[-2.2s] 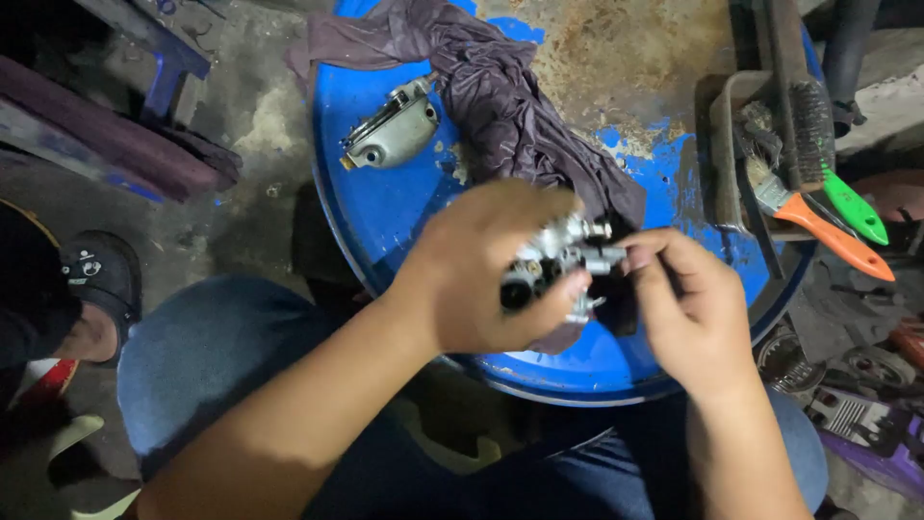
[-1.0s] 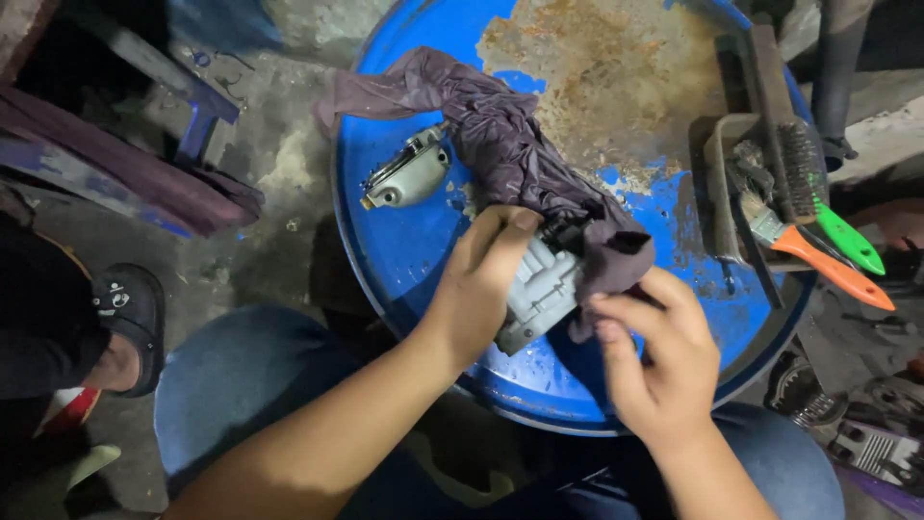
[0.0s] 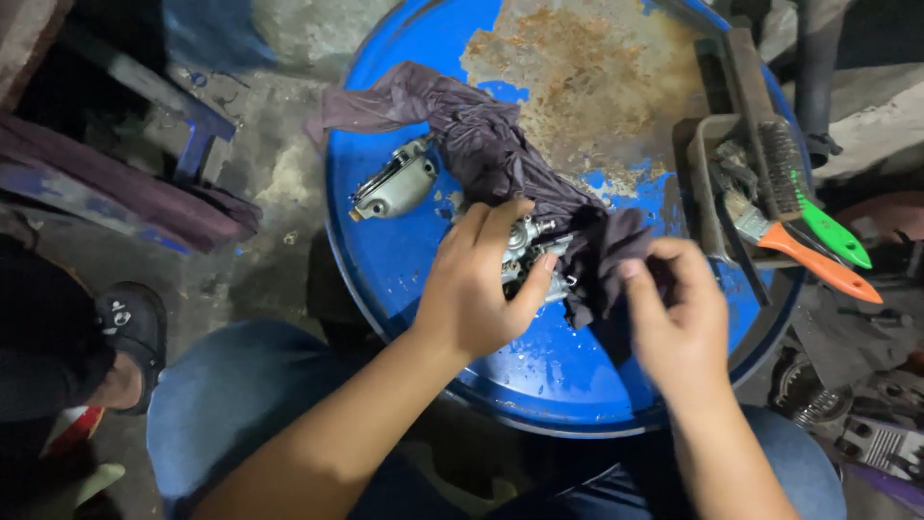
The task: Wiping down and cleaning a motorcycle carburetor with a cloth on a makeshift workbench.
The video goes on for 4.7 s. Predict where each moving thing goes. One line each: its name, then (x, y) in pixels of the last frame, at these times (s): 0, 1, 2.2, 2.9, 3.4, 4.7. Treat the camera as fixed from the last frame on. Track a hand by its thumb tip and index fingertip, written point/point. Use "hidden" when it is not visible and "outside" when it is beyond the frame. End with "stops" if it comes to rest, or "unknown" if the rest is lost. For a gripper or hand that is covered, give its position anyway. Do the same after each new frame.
silver metal carburetor body: (531, 260) (502, 283) (515, 287) (521, 288) (510, 296) (515, 302)
left hand: (550, 254)/(531, 204) (514, 326)/(517, 231) (527, 324)/(528, 243) (522, 327)/(531, 243) stops
right hand: (627, 266)/(637, 252) (531, 295)/(523, 283) (613, 247)/(602, 248) (566, 238)/(560, 235) (548, 286)/(545, 272) (538, 280)/(535, 254)

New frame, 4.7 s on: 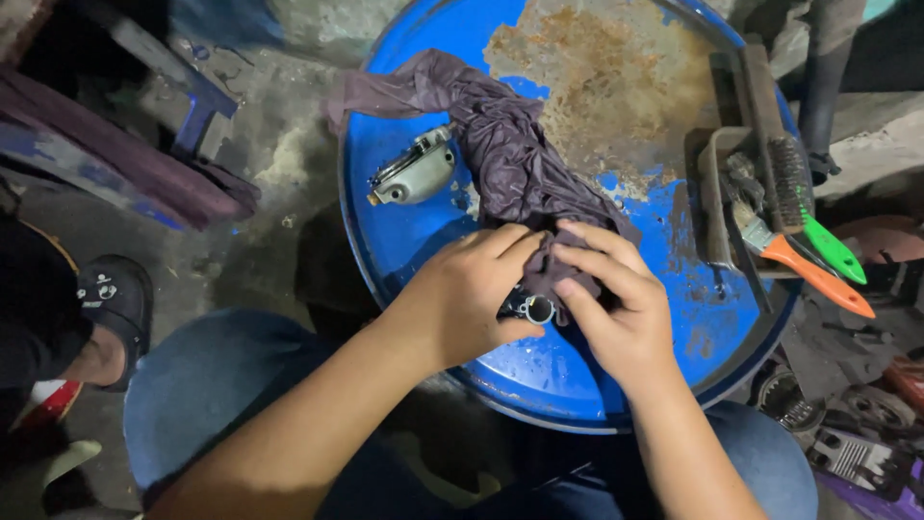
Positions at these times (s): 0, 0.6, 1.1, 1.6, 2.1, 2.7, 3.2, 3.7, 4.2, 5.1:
silver metal carburetor body: (528, 296) (532, 294) (541, 284) stops
right hand: (553, 276)/(554, 249) (572, 274)/(582, 237) (626, 225)/(615, 210) (679, 232)/(679, 217) (609, 235)/(601, 224) (594, 249)/(602, 220) (591, 252)/(610, 214) (591, 256)/(600, 220) (600, 244)/(602, 222) (589, 252)/(577, 228)

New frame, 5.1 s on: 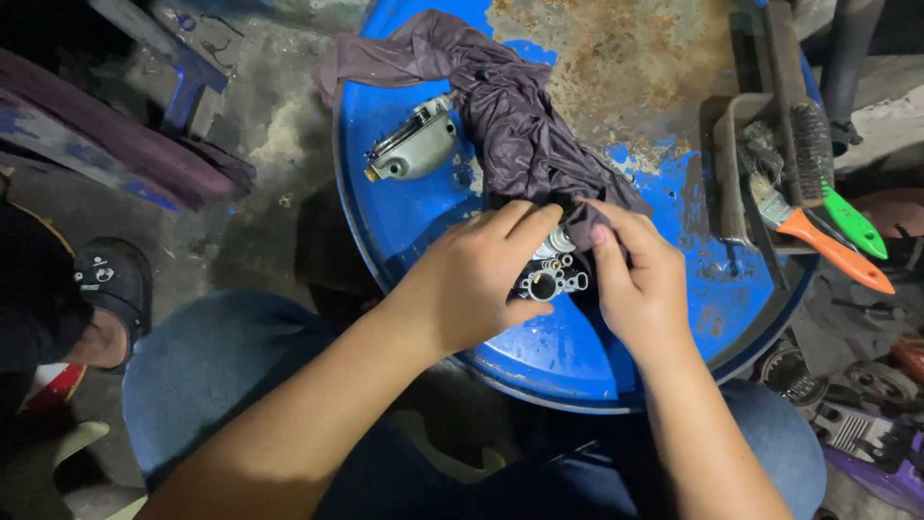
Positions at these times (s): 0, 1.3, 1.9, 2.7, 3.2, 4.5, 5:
silver metal carburetor body: (547, 264) (548, 261) (551, 253) (547, 263) (583, 231) (611, 289) (602, 295)
left hand: (548, 299)/(560, 211) (525, 275)/(549, 248) (528, 285)/(526, 212) (529, 273)/(550, 218) (602, 280)/(588, 231) (600, 333)/(596, 236) (602, 343)/(599, 239)
right hand: (596, 227)/(584, 201) (603, 216)/(595, 208) (664, 221)/(579, 206) (556, 244)/(573, 222) (656, 224)/(646, 217) (714, 221)/(650, 236) (644, 227)/(616, 234)

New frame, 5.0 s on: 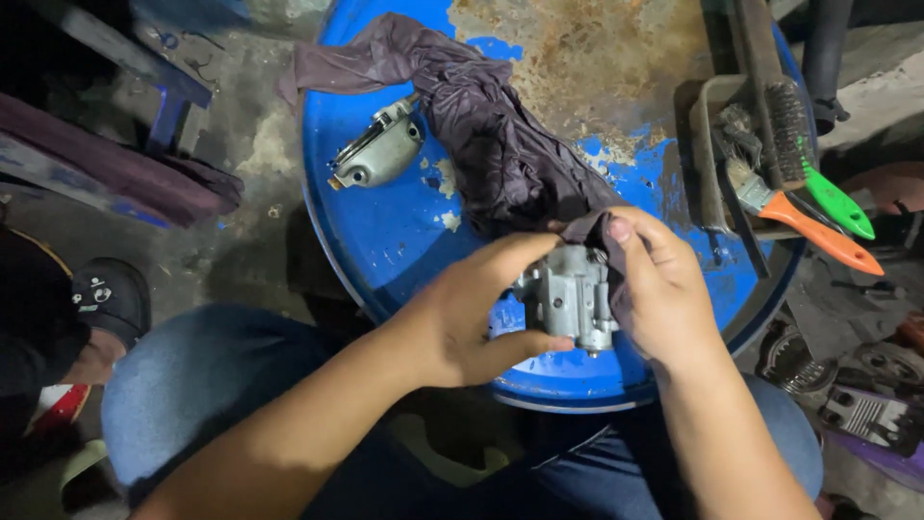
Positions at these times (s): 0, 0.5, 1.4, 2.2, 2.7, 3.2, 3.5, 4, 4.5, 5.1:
silver metal carburetor body: (569, 296) (567, 272) (583, 315) (562, 317) (550, 328) (561, 315) (555, 315) (539, 340) (527, 335) (525, 327)
left hand: (568, 345)/(566, 239) (559, 319)/(561, 222) (574, 364)/(578, 248) (579, 358)/(575, 259) (579, 370)/(588, 269) (580, 365)/(584, 259) (569, 341)/(570, 279) (555, 342)/(551, 309) (557, 359)/(540, 300) (552, 369)/(523, 302)
right hand: (616, 223)/(590, 230) (628, 272)/(611, 253) (741, 204)/(708, 164) (611, 244)/(557, 249) (592, 291)/(549, 245) (622, 239)/(552, 244) (709, 208)/(644, 217) (598, 296)/(594, 296) (593, 279)/(585, 295) (582, 285)/(580, 305)

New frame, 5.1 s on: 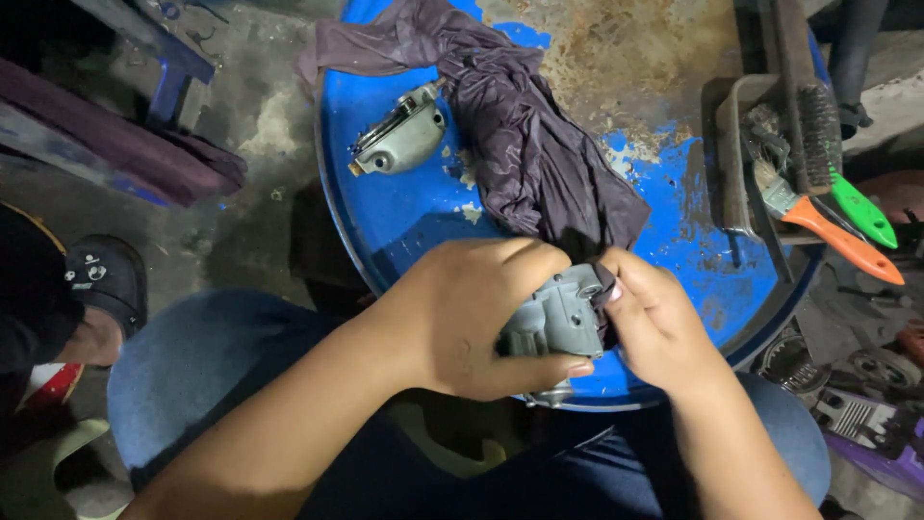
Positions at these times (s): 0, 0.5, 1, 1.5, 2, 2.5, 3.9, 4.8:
silver metal carburetor body: (556, 325) (550, 328) (553, 337) (548, 332) (566, 349) (556, 345) (552, 315) (524, 246)
left hand: (586, 370)/(552, 300) (583, 346)/(545, 307) (573, 319)/(572, 297) (576, 297)/(567, 296) (598, 371)/(574, 323) (594, 351)/(545, 315) (555, 262)/(576, 265) (503, 175)/(548, 185)
right hand: (610, 285)/(603, 304) (608, 280)/(605, 297) (630, 263)/(602, 286) (719, 250)/(686, 253) (633, 231)/(599, 230) (599, 283)/(612, 287) (751, 229)/(652, 211) (648, 254)/(621, 185)

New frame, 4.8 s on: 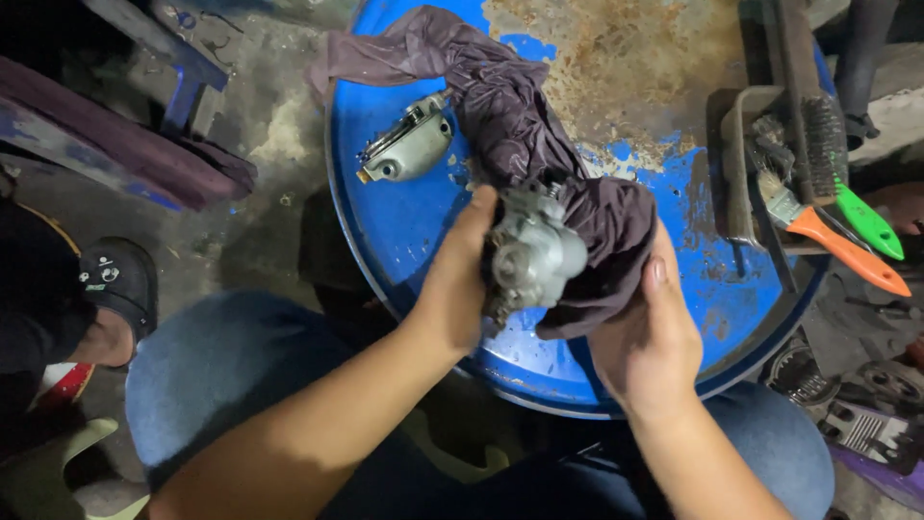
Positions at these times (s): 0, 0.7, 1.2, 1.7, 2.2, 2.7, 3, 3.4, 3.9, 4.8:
silver metal carburetor body: (528, 253) (467, 214) (475, 208) (498, 202) (528, 232) (531, 273) (526, 271) (531, 272) stops
left hand: (507, 183)/(552, 193) (416, 150)/(473, 165) (421, 126)/(472, 152) (455, 142)/(478, 187) (537, 180)/(512, 184) (553, 252)/(512, 220) (544, 242)/(517, 232) (571, 238)/(564, 215) (578, 235)/(582, 222) (580, 242)/(592, 216)
right hand: (650, 262)/(624, 195) (563, 285)/(541, 255) (536, 285)/(540, 263) (558, 278)/(557, 273) (743, 235)/(748, 233) (718, 232)/(724, 233) (665, 246)/(674, 242) (624, 257)/(621, 243) (623, 261)/(625, 246) (600, 274)/(601, 260)

